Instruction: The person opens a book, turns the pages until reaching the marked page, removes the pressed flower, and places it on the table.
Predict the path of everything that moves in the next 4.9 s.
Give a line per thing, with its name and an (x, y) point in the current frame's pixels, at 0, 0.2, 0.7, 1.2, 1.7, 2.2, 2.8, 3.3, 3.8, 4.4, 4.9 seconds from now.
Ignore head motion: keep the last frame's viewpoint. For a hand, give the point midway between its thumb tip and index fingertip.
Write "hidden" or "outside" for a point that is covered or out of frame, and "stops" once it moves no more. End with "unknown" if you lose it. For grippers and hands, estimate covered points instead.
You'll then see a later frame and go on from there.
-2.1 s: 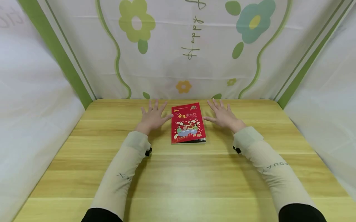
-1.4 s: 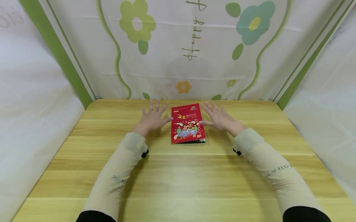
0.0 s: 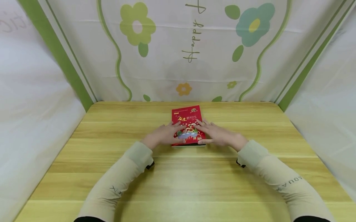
left hand: (186, 135) (187, 137) (189, 140) (188, 141) (188, 141) (190, 139) (191, 140) (192, 137) (190, 133) (180, 115) (172, 111)

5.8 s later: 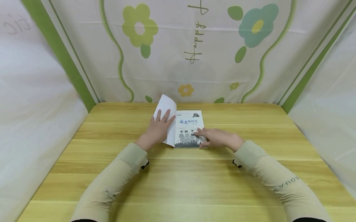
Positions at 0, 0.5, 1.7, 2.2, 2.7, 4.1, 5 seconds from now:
right hand: (197, 142) (196, 143) (199, 141) (202, 135) (198, 124) (173, 136) (172, 141)

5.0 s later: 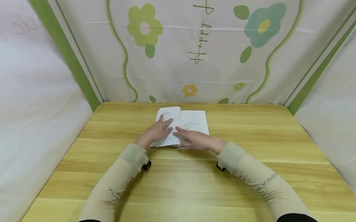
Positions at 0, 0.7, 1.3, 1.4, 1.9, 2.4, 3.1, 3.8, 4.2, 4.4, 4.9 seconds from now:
right hand: (176, 141) (198, 145) (204, 142) (206, 141) (205, 131) (189, 128) (172, 138) (183, 139) (197, 144) stops

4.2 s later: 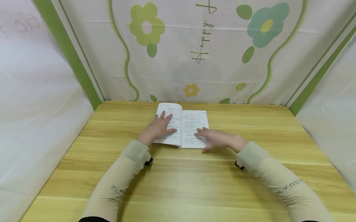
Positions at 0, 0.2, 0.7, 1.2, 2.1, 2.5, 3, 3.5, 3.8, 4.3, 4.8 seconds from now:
left hand: (174, 122) (175, 122) (178, 126) (178, 128) (176, 125) (169, 110) (177, 120) (176, 122) (176, 124) stops
right hand: (198, 144) (199, 144) (200, 144) (205, 134) (194, 122) (183, 131) (180, 136) (197, 143) (202, 143) (206, 137) (204, 126)

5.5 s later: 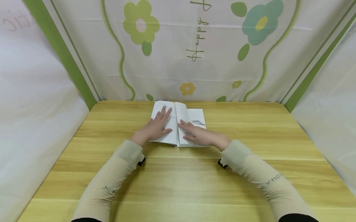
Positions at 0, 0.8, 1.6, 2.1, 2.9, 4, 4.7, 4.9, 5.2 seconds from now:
right hand: (181, 130) (183, 133) (199, 140) (202, 138) (197, 125) (172, 135) (183, 137) (189, 140) (196, 143)

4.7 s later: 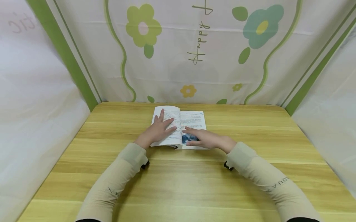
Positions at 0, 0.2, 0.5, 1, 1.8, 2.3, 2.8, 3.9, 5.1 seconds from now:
right hand: (184, 139) (190, 143) (197, 145) (199, 145) (203, 138) (196, 123) (183, 131) (178, 140) (199, 145)

